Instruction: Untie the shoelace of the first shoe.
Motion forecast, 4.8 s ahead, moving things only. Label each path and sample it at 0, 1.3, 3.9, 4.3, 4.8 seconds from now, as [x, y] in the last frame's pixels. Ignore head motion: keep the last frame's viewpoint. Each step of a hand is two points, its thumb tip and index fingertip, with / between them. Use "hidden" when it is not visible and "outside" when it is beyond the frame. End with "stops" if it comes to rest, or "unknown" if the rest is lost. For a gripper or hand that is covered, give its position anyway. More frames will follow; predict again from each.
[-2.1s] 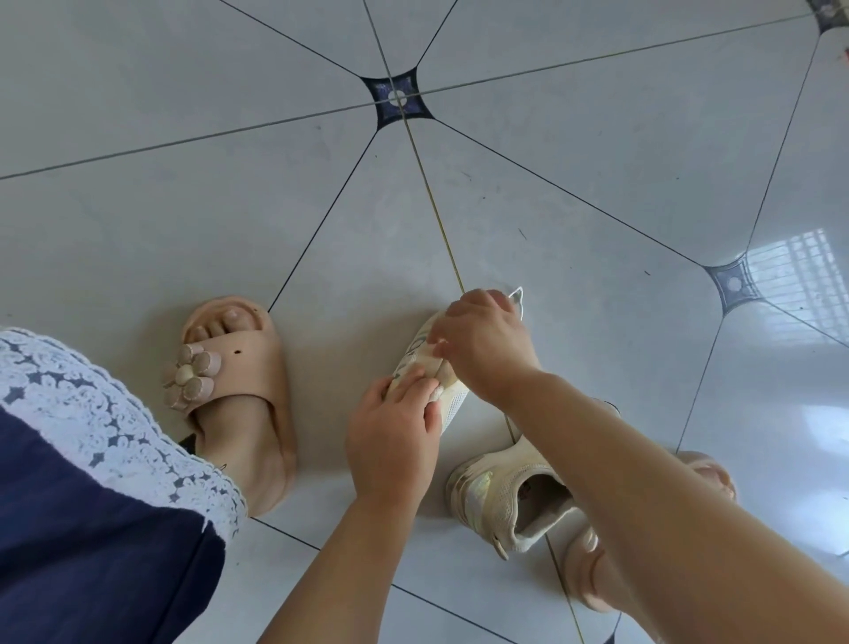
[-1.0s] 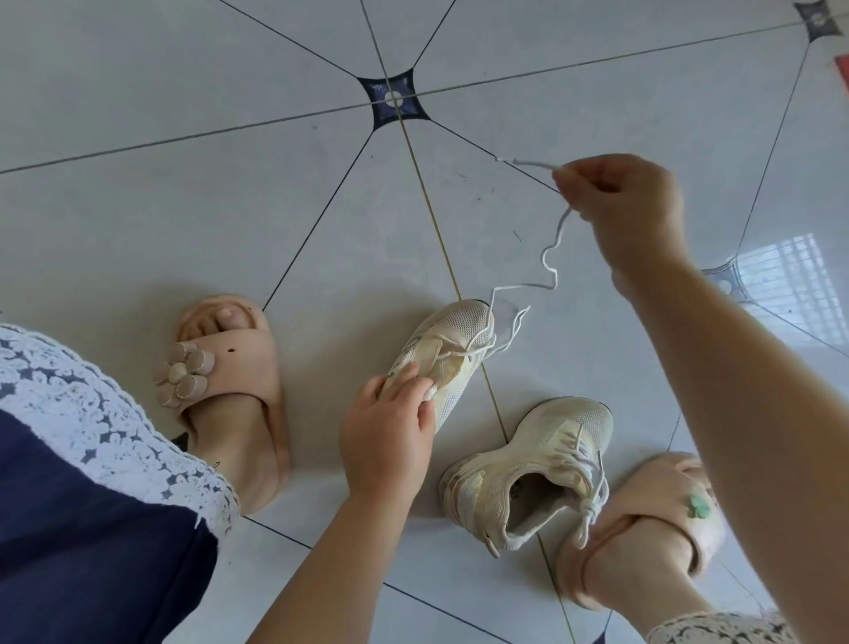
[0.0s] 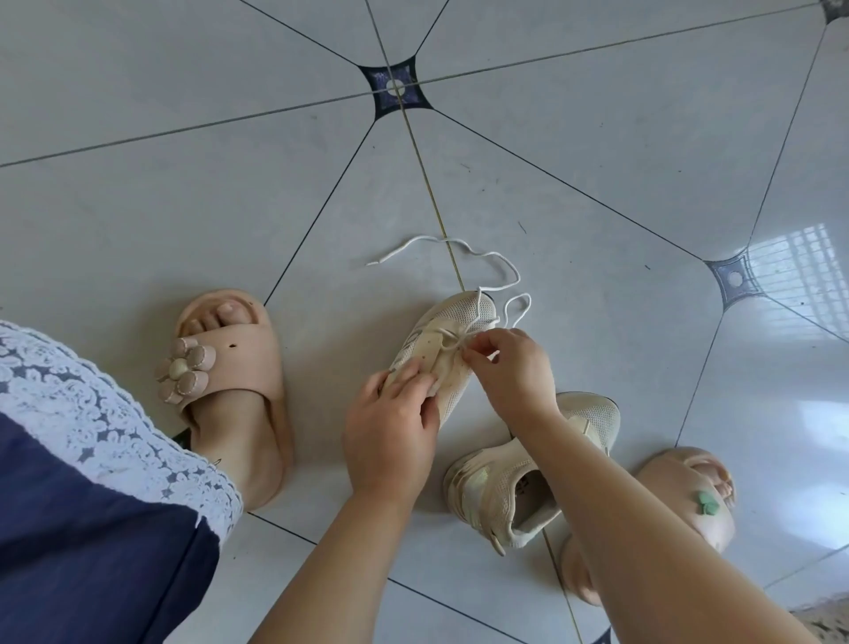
white shoelace: [494, 299] [537, 288] [579, 227] [469, 285] [463, 278]
right hand: [464, 346]/[465, 353] [592, 240]/[602, 230] [718, 142]/[720, 131] [470, 310]/[447, 295] [493, 268]/[472, 264]

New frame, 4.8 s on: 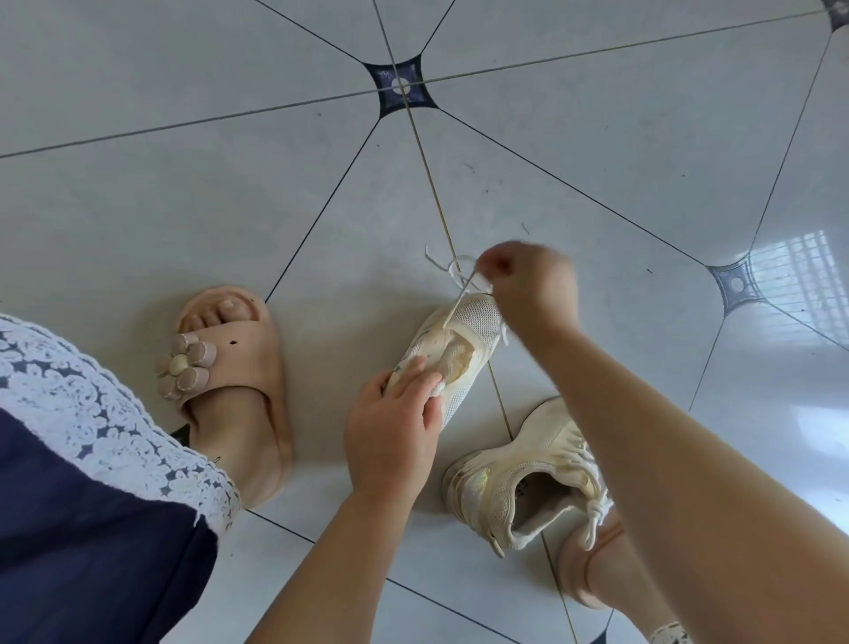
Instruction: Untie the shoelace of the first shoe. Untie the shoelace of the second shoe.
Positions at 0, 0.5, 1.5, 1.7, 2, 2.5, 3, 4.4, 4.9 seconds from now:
cream mesh sneaker: [439, 368] [442, 366] [441, 401] stops
cream mesh sneaker: [531, 478] [531, 478] [583, 517] [565, 528] [557, 564] [559, 583] stops
white shoelace: [466, 279] [571, 232] [545, 352] stops
white shoelace: [593, 494] [593, 494] [666, 596] [642, 592] outside outside outside outside outside
left hand: [432, 400]/[435, 380] [433, 399]/[439, 380] [535, 512]/[560, 475] [527, 516]/[538, 482] [551, 534]/[560, 524] [530, 517]/[531, 507] [541, 524]/[545, 511] [549, 523]/[540, 521] [539, 526]/[549, 538]
right hand: [496, 270]/[475, 265] [600, 214]/[601, 218] [570, 517]/[582, 482] [557, 511]/[558, 483] [546, 529]/[529, 512] [563, 525]/[561, 495] [558, 538]/[543, 522] [559, 530]/[567, 543] [561, 545]/[554, 560]

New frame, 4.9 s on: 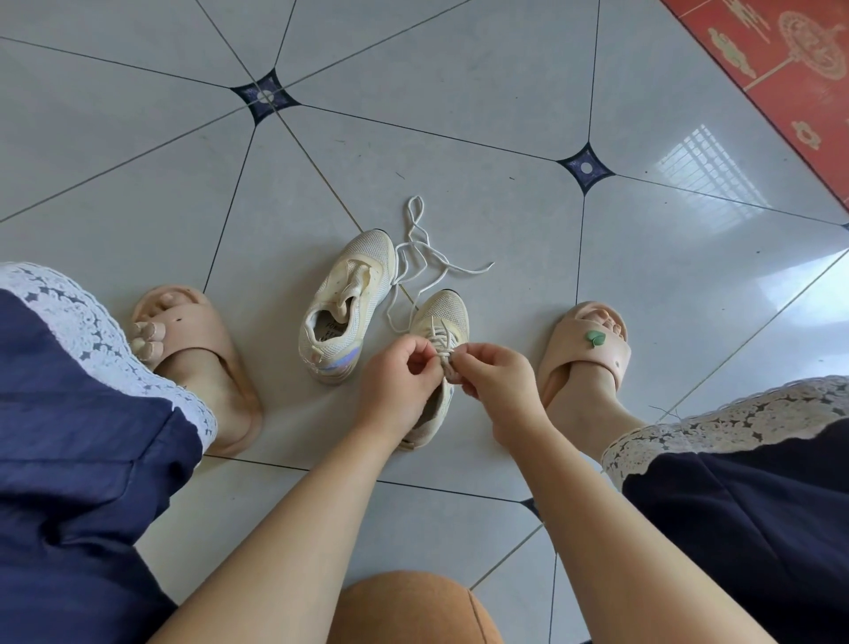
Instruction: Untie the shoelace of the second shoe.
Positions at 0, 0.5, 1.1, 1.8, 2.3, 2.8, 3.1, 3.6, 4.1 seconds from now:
right hand: [453, 366]/[444, 372] [446, 362]/[444, 369] [452, 363]/[449, 361] [455, 370]/[446, 363] [442, 370]/[442, 354] [441, 371]/[441, 364] [445, 368]/[439, 351] [439, 363]/[441, 367] [438, 364]/[441, 348]

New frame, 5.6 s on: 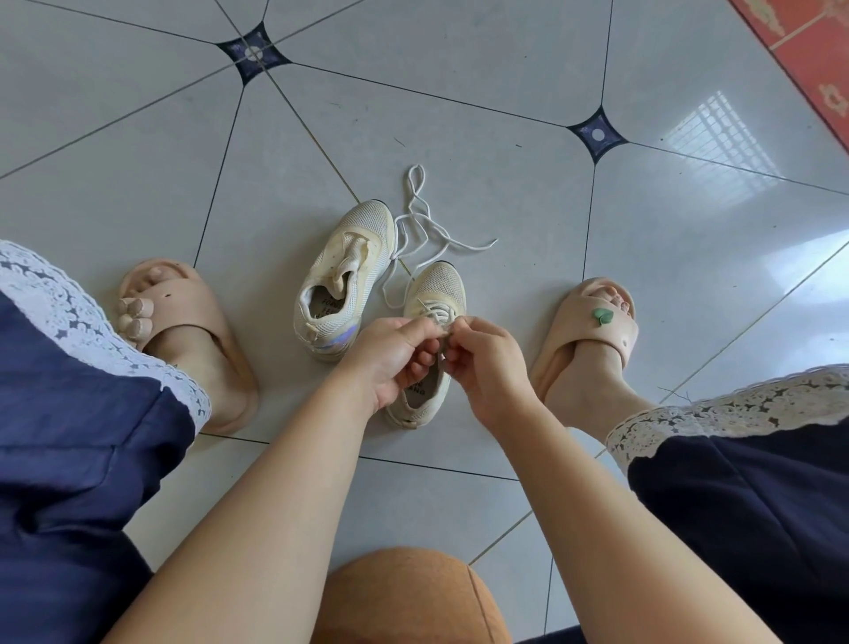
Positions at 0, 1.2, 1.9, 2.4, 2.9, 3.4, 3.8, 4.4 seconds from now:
left hand: [442, 330]/[436, 333] [445, 342]/[435, 350] [435, 335]/[441, 334] stops
right hand: [450, 329]/[449, 339] [444, 348]/[455, 348] [445, 337]/[452, 334] [440, 343]/[441, 334] [445, 345]/[444, 331] [446, 349]/[459, 315] [452, 348]/[454, 303] [451, 341]/[445, 341]

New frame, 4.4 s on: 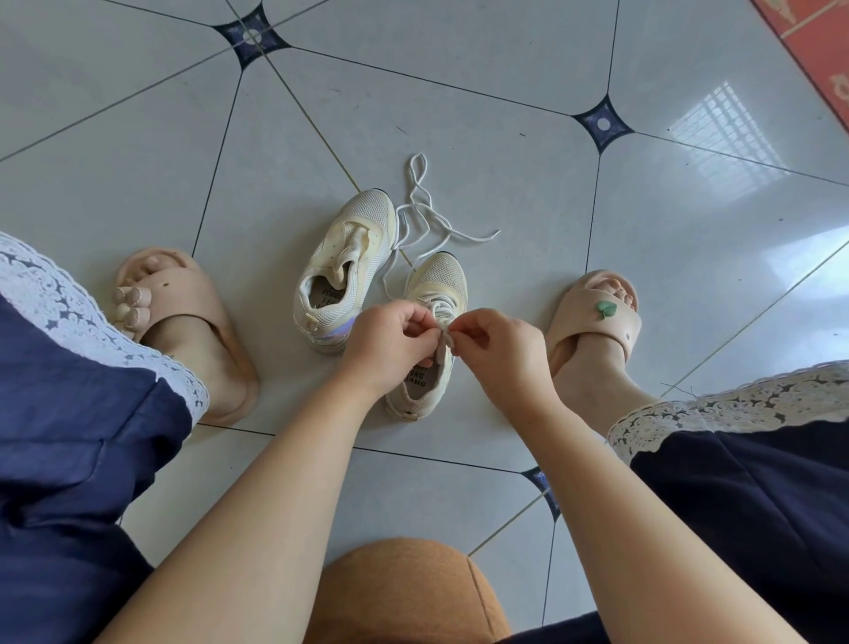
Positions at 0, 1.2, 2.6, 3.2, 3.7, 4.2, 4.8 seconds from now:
white shoelace: [444, 323] [442, 319] [441, 323] [443, 322] [440, 318] [439, 319] [436, 299]
left hand: [438, 331]/[442, 329] [434, 333]/[438, 330] [438, 321]/[438, 318] [439, 328]/[445, 322] [421, 317]/[431, 320] [427, 311]/[427, 314] [434, 286]/[441, 285]
right hand: [452, 333]/[446, 333] [447, 335]/[443, 329] [452, 332]/[447, 330] [451, 330]/[442, 324] [452, 336]/[450, 332] [456, 331]/[456, 336] [428, 313]/[428, 307]

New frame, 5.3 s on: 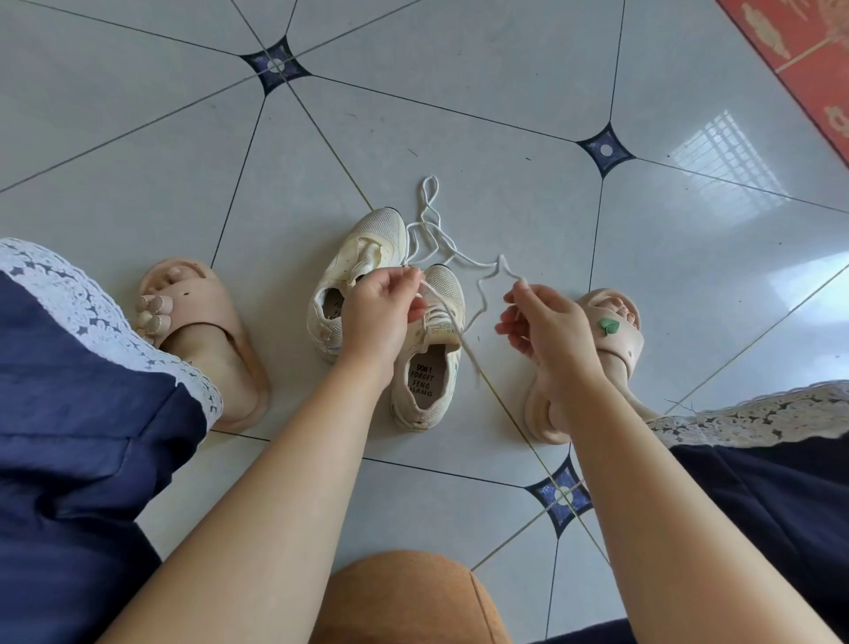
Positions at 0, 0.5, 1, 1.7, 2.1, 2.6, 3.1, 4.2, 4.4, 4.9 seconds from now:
cream mesh sneaker: [428, 347] [428, 347] [435, 346] [443, 351] [455, 355] [450, 344] [458, 349] [463, 355] [464, 325] [458, 329]
white shoelace: [458, 319] [434, 329] [455, 338] [458, 336] [468, 338] [457, 331] [471, 346] [470, 349] [469, 320] [498, 302]
left hand: [416, 274]/[422, 277] [412, 341]/[400, 306] [453, 357]/[450, 335] [425, 358]/[437, 362] [462, 378]/[465, 355] [447, 372]/[442, 339] [458, 395]/[452, 373] [440, 425]/[450, 378] [438, 367]/[448, 331] [438, 386]/[442, 348]
right hand: [513, 282]/[502, 300] [447, 350]/[444, 326] [464, 363]/[455, 352] [483, 345]/[476, 349] [477, 341]/[472, 323] [450, 360]/[450, 365] [497, 355]/[492, 362] [482, 367]/[489, 358] [486, 338]/[493, 326] [583, 274]/[596, 262]

